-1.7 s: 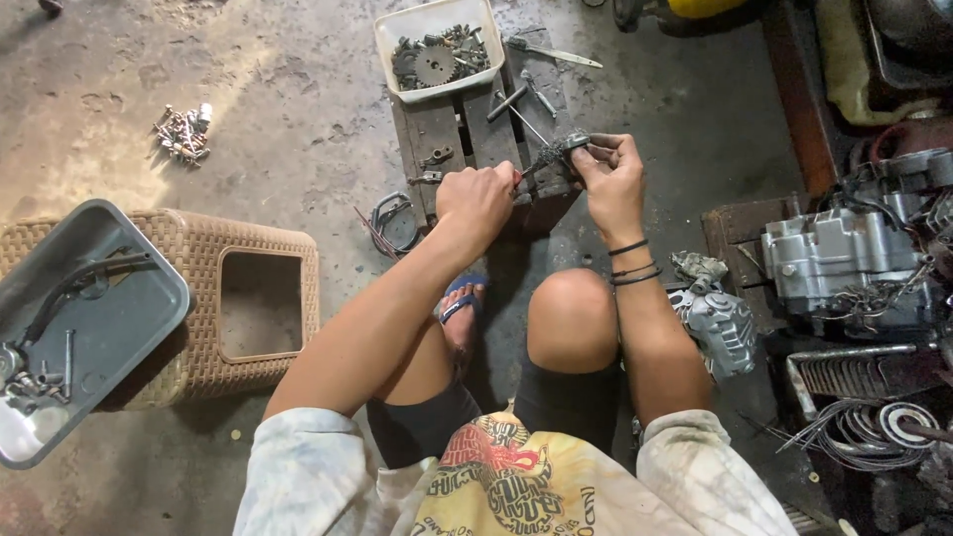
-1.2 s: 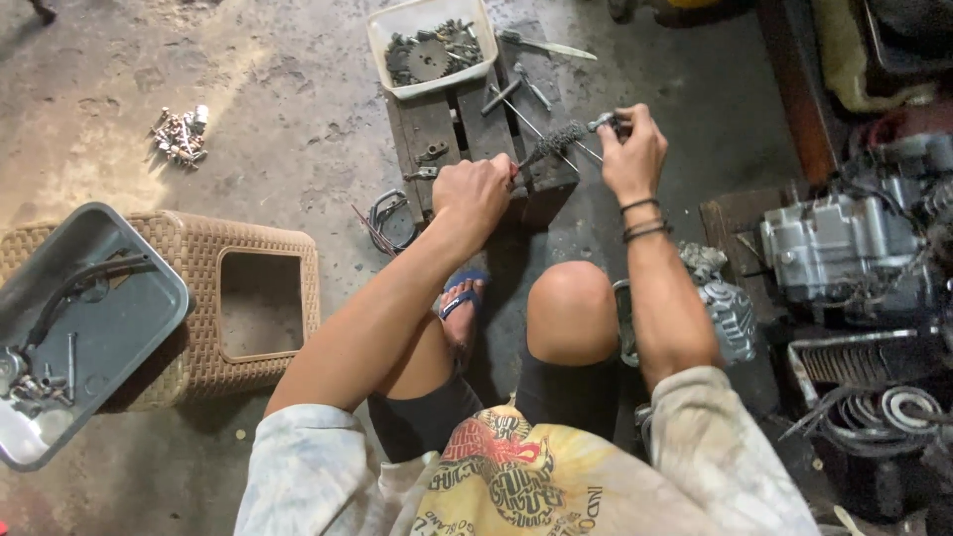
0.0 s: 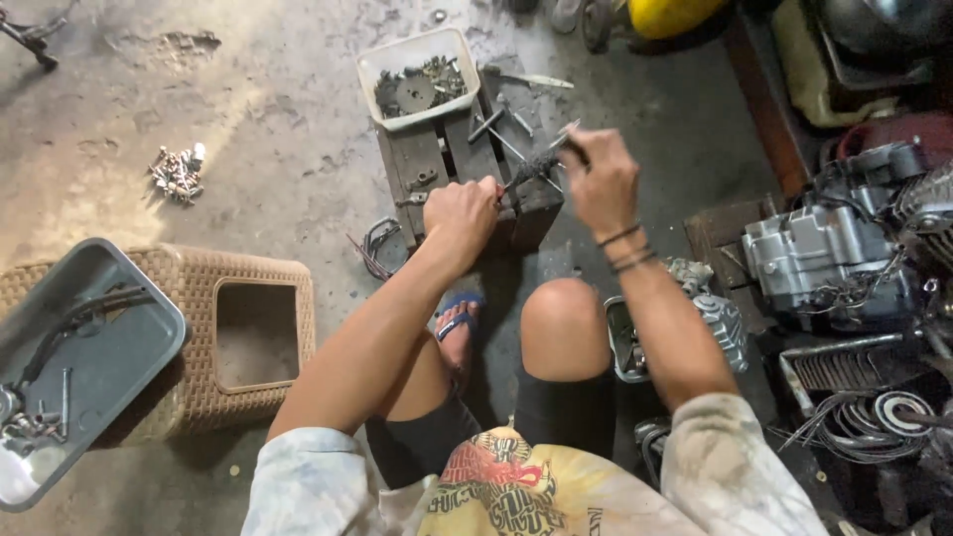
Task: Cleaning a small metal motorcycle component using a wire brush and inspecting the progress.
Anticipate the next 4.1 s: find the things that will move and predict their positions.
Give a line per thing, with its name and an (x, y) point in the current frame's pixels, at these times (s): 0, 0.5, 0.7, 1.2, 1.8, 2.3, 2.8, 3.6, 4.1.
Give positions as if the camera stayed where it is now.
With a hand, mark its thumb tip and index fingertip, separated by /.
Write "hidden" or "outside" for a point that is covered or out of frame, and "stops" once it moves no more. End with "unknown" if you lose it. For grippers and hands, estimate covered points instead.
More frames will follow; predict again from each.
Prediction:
small flanged metal motorcycle part: (570, 144) (550, 162) (582, 147) (551, 160) (586, 141) (549, 165) (589, 146) (588, 142) (548, 163)
right hand: (560, 150)/(566, 135) (544, 169)/(550, 155) (570, 157)/(581, 140) (544, 167)/(551, 152) (582, 144)/(586, 133) (542, 171)/(547, 156) (582, 151)/(586, 140) (581, 139)/(587, 133) (544, 167)/(549, 160)

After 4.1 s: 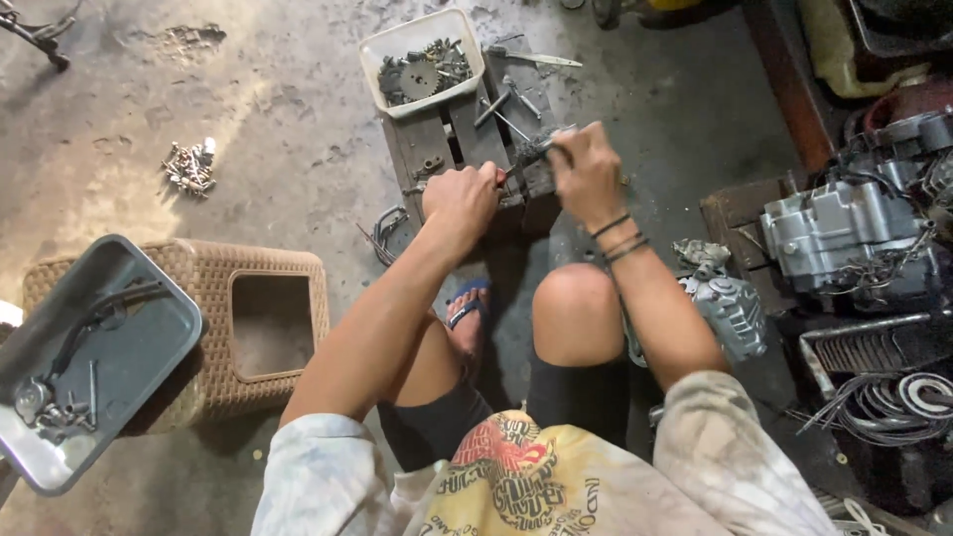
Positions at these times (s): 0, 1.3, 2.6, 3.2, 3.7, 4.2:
small flanged metal motorcycle part: (555, 147) (562, 140) (555, 150) (587, 134) (603, 130) (595, 135)
right hand: (552, 152)/(557, 144) (568, 141)/(575, 118) (544, 153)/(551, 134) (574, 135)/(580, 119) (586, 139)/(613, 100) (585, 139)/(597, 114)

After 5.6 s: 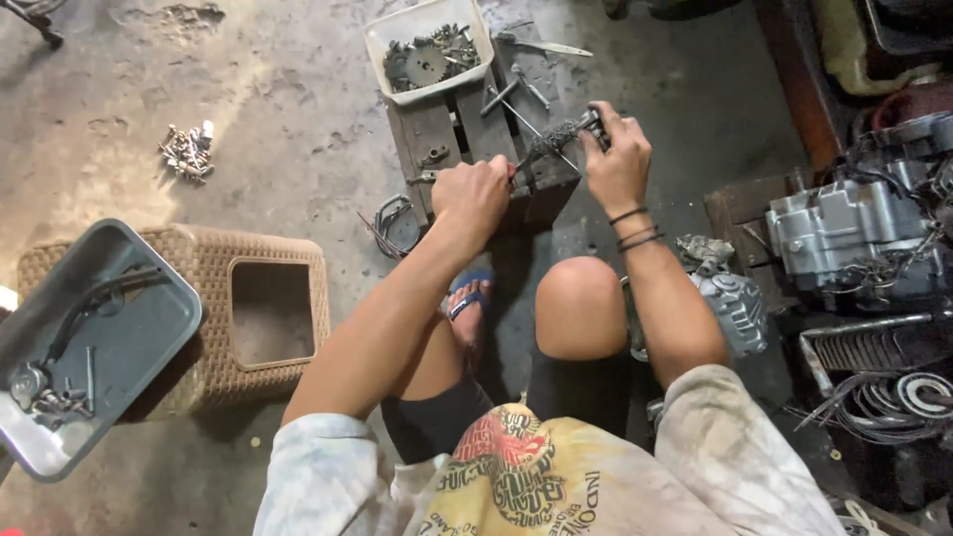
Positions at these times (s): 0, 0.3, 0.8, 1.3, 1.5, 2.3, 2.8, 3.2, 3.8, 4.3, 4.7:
red-handled wire brush: (521, 162) (518, 166) (514, 181) (491, 192) (487, 165) (499, 154) (482, 171) (487, 172) (489, 168) (493, 176) (496, 179)
small flanged metal motorcycle part: (593, 124) (622, 109) (708, 221) (690, 135) (658, 140) (632, 139) (628, 146) (613, 184) (596, 185) (570, 177) (560, 179)
left hand: (502, 173)/(492, 183) (500, 173)/(487, 188) (483, 215)/(471, 187) (469, 207)/(451, 181) (453, 166)/(426, 153) (422, 114)/(429, 136) (403, 134)/(411, 154) (420, 133)/(423, 153) (444, 125)/(439, 148) (441, 149)/(444, 167) (445, 162)/(451, 181)
right hand: (582, 133)/(595, 100) (615, 127)/(655, 85) (683, 258)/(743, 211) (701, 146)/(700, 139) (670, 151)/(671, 146) (643, 153)/(646, 148) (636, 162)/(646, 153) (631, 193)/(635, 164) (620, 174)/(601, 158) (568, 180)/(581, 169) (548, 186)/(567, 169)

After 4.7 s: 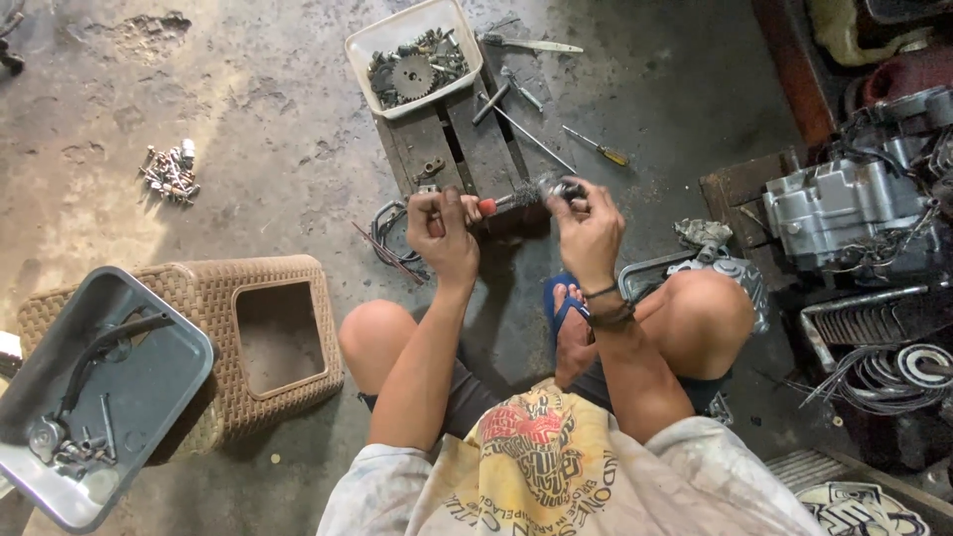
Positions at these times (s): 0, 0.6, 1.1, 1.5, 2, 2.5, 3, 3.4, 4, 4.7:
small flanged metal motorcycle part: (561, 191) (560, 192) (576, 175) (566, 180) (573, 185) (579, 184) (580, 185) (552, 191) (573, 185) (548, 193)
left hand: (447, 189)/(455, 207) (432, 190)/(445, 208) (421, 185)/(435, 203) (420, 182)/(433, 201) (411, 178)/(421, 198) (409, 179)/(420, 197) (409, 177)/(420, 193) (422, 178)/(433, 196) stops
right hand: (550, 198)/(568, 180) (550, 195)/(566, 180) (560, 178)/(576, 164) (550, 184)/(566, 167) (558, 189)/(574, 176) (562, 186)/(577, 172) (560, 185)/(576, 173) (541, 195)/(554, 181) (559, 185)/(572, 175) (559, 190)/(551, 184)

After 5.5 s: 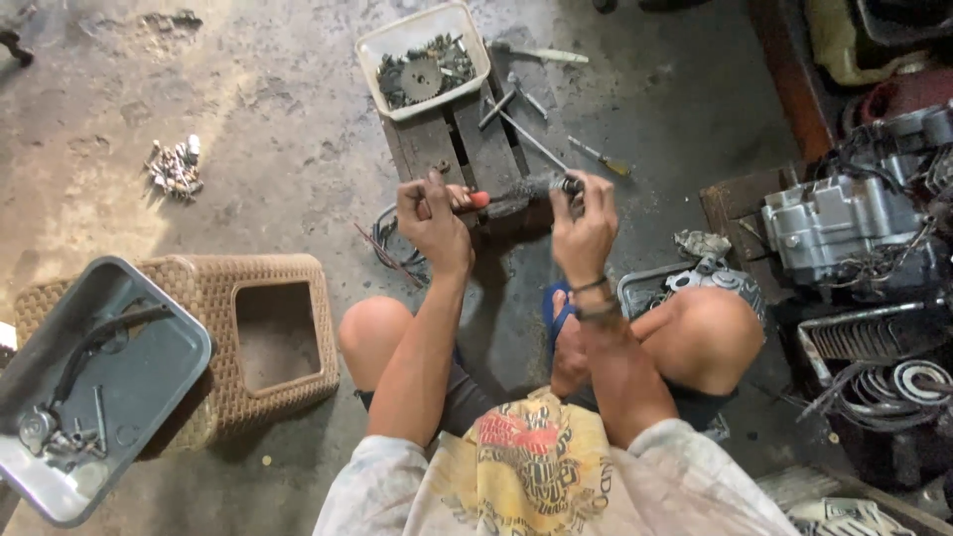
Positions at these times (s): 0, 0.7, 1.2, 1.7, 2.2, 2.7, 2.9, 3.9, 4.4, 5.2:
small flanged metal motorcycle part: (567, 186) (565, 183) (549, 186) (578, 176) (575, 170) (542, 180) (570, 177) (529, 185) (570, 177) (572, 183)
right hand: (552, 189)/(568, 173) (550, 186)/(566, 167) (539, 190)/(553, 173) (592, 180)/(596, 161) (568, 175)/(582, 160) (535, 182)/(541, 172) (560, 173)/(564, 166) (525, 190)/(529, 176) (563, 178)/(566, 167) (564, 179)/(567, 173)

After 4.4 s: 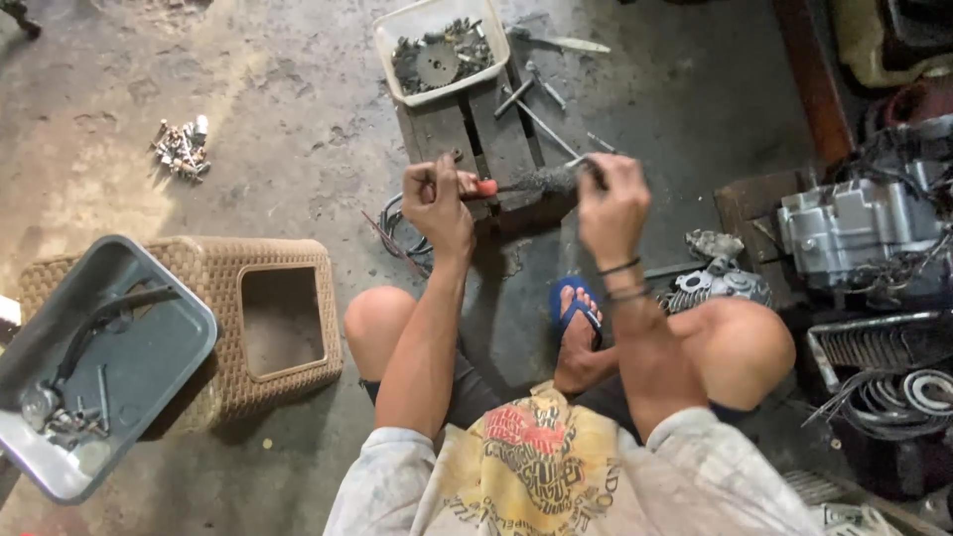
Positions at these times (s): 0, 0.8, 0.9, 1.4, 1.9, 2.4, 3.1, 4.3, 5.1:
small flanged metal motorcycle part: (590, 171) (591, 177) (585, 176) (587, 182) (574, 189) (561, 185) (574, 183) (651, 202) (637, 251)
right hand: (582, 171)/(586, 161) (583, 172)/(587, 166) (580, 173)/(583, 165) (577, 178)/(584, 171) (567, 186)/(571, 181) (553, 189)/(560, 185) (567, 182)/(571, 179) (674, 199)/(667, 182) (663, 234)/(654, 231)

